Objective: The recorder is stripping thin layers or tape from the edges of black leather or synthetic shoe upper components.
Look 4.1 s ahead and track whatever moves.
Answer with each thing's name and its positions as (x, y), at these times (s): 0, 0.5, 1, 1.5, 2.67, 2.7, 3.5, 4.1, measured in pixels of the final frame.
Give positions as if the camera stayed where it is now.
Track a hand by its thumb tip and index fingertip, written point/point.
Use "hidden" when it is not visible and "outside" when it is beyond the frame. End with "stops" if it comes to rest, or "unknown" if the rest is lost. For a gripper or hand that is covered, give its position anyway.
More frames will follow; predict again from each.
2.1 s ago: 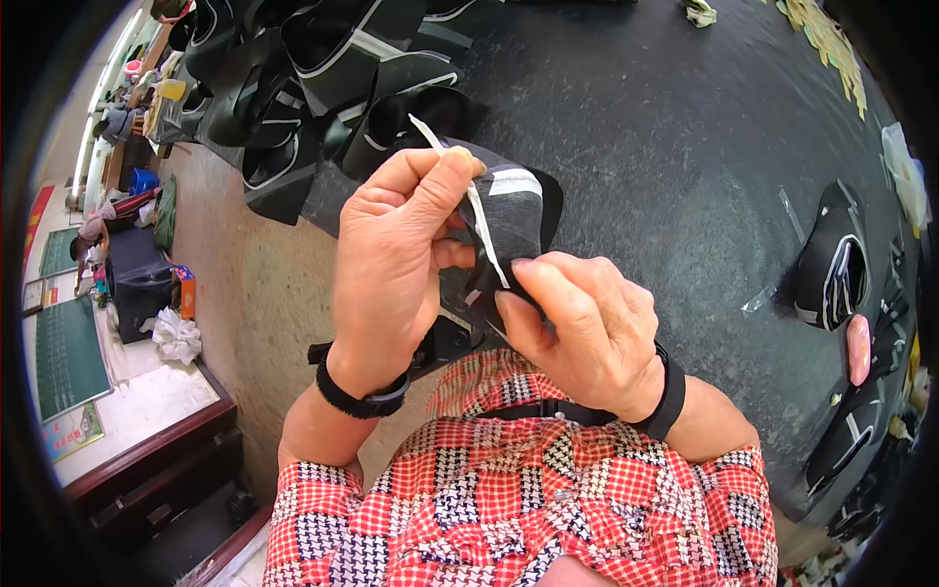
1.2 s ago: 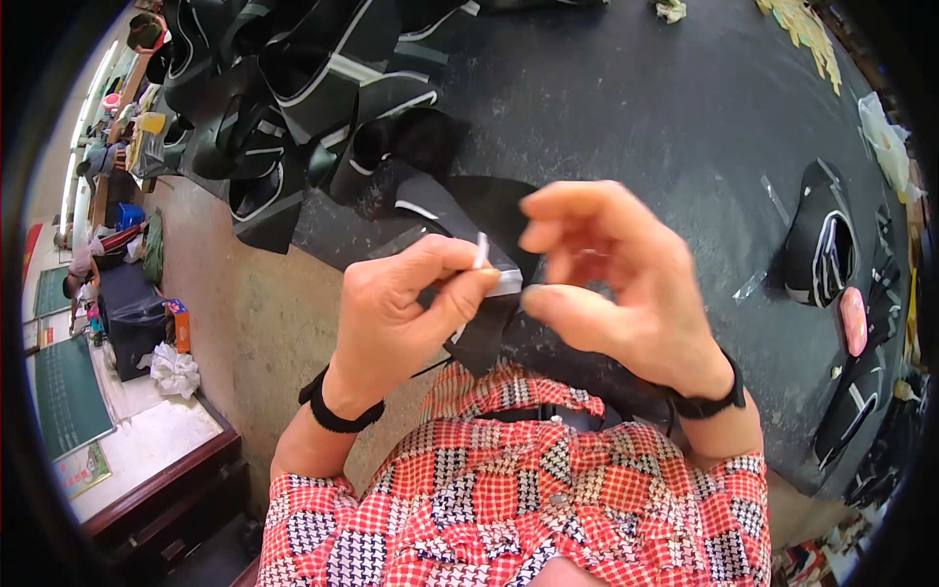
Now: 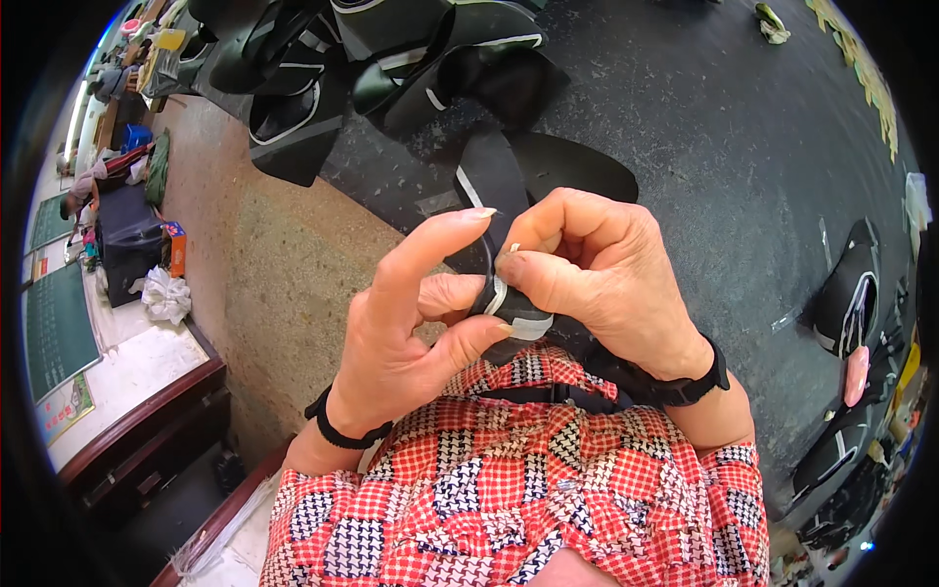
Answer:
black shoe upper with white tape: (506, 220) (513, 225) (564, 216) (858, 296) hidden hidden hidden hidden
black shoe upper with white tape: hidden hidden hidden hidden outside outside (612, 161) (612, 161)
left hand: (502, 332)/(468, 228) (471, 326)/(418, 190) (474, 294)/(486, 237) (732, 359)/(787, 249) (655, 3)/outside outside (671, 165)/(737, 140) outside
right hand: (509, 260)/(509, 262) (544, 241)/(525, 221) (554, 213)/(521, 187) unknown

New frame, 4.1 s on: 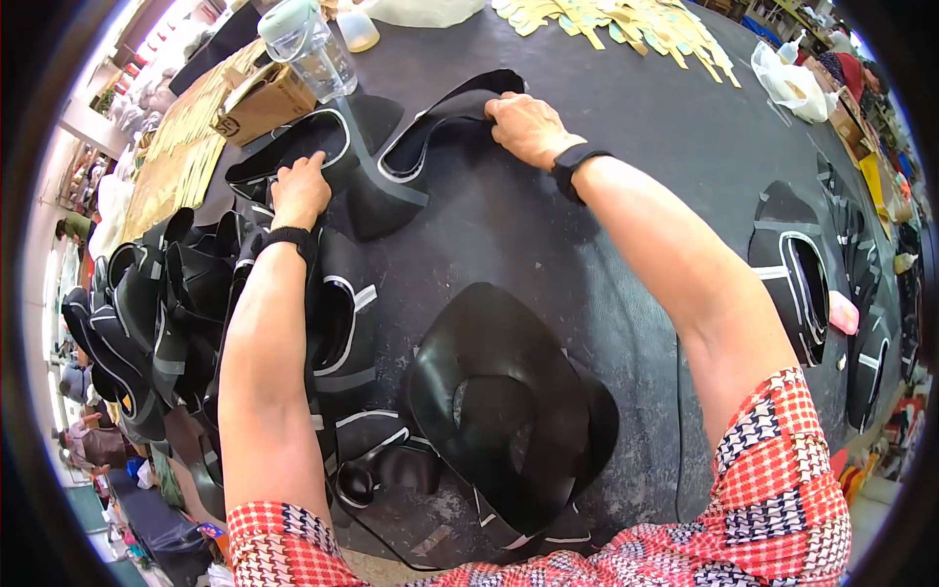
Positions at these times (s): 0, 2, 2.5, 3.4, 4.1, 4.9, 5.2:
black shoe upper with white tape: (448, 125) (755, 444) (801, 544) (739, 555) (724, 526) (715, 498) (725, 493)
black shoe upper with white tape: (330, 164) (517, 329) stops
left hand: (311, 181)/(316, 154) (712, 490)/(713, 477) (768, 556)/(772, 514) (659, 520)/(664, 477) (685, 546)/(691, 525) (669, 563)/(678, 509) (693, 531)/(672, 472)
right hand: (502, 122)/(493, 115) (758, 431)/(754, 412) (778, 505)/(767, 499) (742, 560)/(733, 560) (752, 525)/(772, 468) (743, 483)/(736, 459) (723, 496)/(735, 447)

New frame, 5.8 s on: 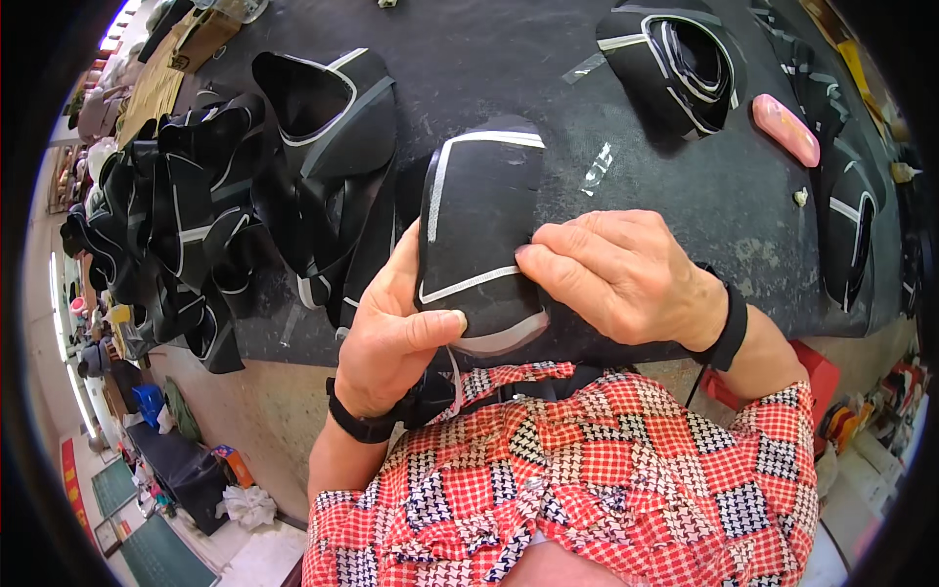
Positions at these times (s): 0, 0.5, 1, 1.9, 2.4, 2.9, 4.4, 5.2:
black shoe upper with white tape: (480, 235) (492, 224) (503, 210) (514, 193) (521, 188) (542, 189) (574, 178) (547, 182)
left hand: (467, 319)/(457, 206) (493, 298)/(464, 188) (492, 280)/(427, 149) (518, 251)/(521, 172) (548, 262)/(543, 174) (570, 258)/(588, 186) (589, 199)/(586, 150) (512, 222)/(487, 81)
right hand: (557, 285)/(540, 252) (559, 274)/(563, 250) (586, 229)/(584, 203) (564, 310)/(570, 323) (688, 239)/(700, 200) (584, 296)/(593, 316) (603, 254)/(589, 267) (644, 225)/(669, 151)

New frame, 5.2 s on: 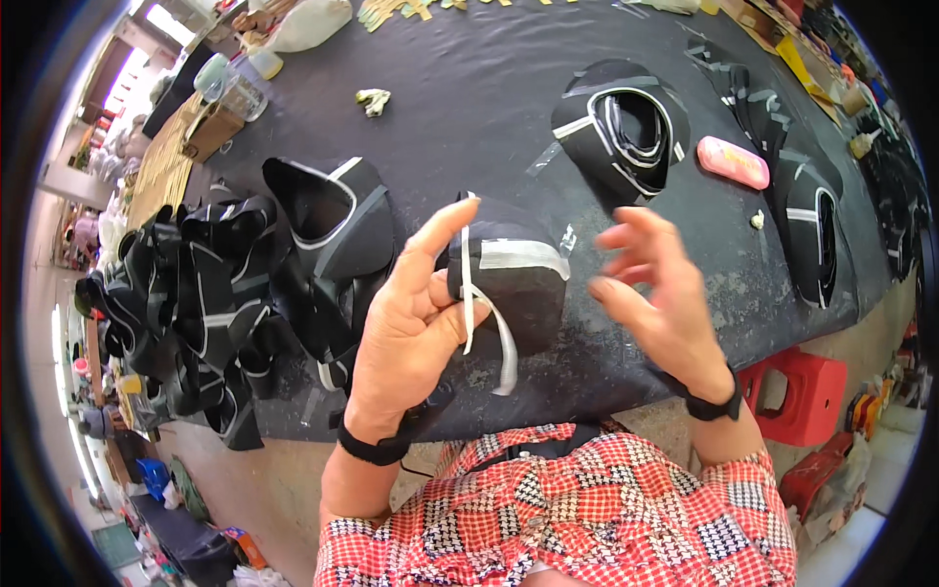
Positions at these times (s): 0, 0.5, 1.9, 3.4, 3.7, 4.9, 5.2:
black shoe upper with white tape: (511, 271) (511, 317) (518, 307) (500, 321) (512, 291) (557, 278) (559, 269)
left hand: (488, 305)/(459, 199) (505, 355)/(492, 261) (498, 320)/(502, 312) (467, 342)/(454, 331) (511, 339)/(508, 320) (528, 268)/(526, 248) (521, 253)/(522, 237)
right hand: (595, 290)/(611, 224) (565, 339)/(561, 327) (537, 389)/(525, 383) (553, 286)/(554, 263) (519, 345)/(516, 336) (545, 335)/(537, 319) (544, 327)/(534, 312)

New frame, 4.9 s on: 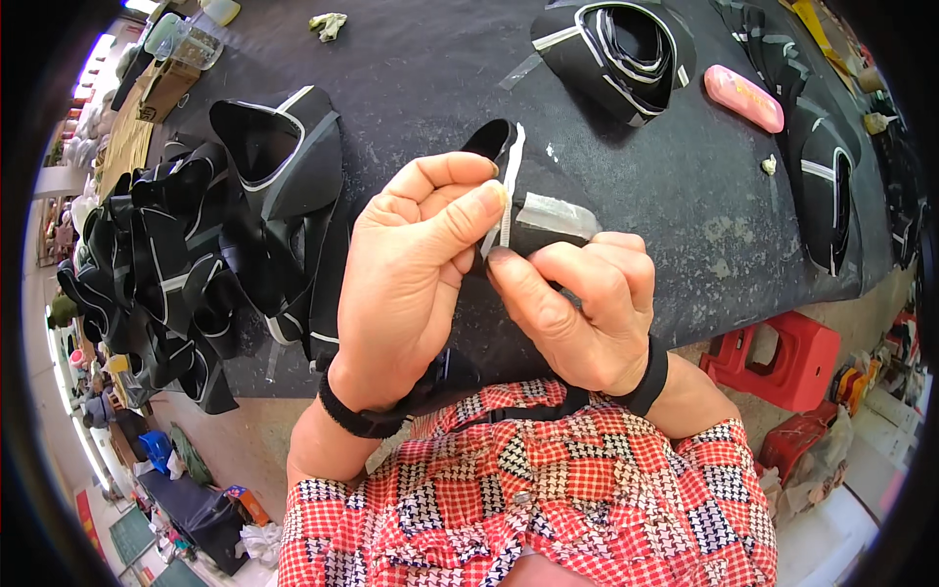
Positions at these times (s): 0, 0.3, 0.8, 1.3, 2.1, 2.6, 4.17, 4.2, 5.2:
nested stack of black shoe uppers: (613, 59) (613, 59) (613, 59) (613, 59) (613, 59) (613, 59) (613, 59) (613, 59) (653, 38)
black shoe upper with white tape: (525, 205) (529, 194) (523, 189) (535, 186) (532, 182) (523, 247) (605, 35) (605, 35) hidden
left hand: (484, 192)/(484, 165) (473, 171)/(477, 151) (465, 156)/(462, 141) (467, 171)/(481, 117) (507, 167)/(526, 137) (529, 292)/(455, 150) (532, 138)/(563, 70) (509, 152)/(533, 78) (333, 313)/(300, 282)
right hand: (513, 277)/(497, 259) (512, 267)/(493, 250) (494, 318)/(495, 304) (613, 160)/(583, 171) (533, 276)/(534, 255) (623, 290)/(611, 238) (681, 121)/(674, 86) (698, 113)/(691, 75) (616, 93)/(622, 84)

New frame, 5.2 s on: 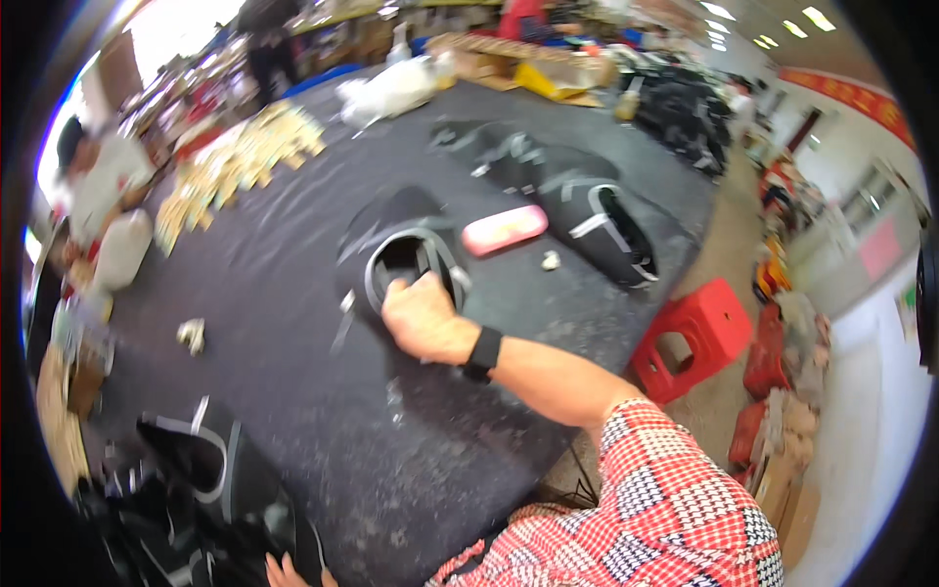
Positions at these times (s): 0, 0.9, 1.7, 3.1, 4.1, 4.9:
nested stack of black shoe uppers: (402, 261) (613, 214) (587, 295) stops
black shoe upper with white tape: (286, 543) hidden (292, 535) (298, 533) (310, 547) (300, 532)
left hand: (322, 569)/(284, 556) (308, 568)/(273, 555) (334, 582)/(277, 568) (272, 581)/(260, 558) outside/(325, 565) (328, 552)/(268, 539)
right hand: (406, 311)/(406, 302) (631, 267)/(623, 255) (332, 554)/(304, 553) (338, 524)/(305, 491) (328, 540)/(313, 523) (331, 569)/(340, 570)

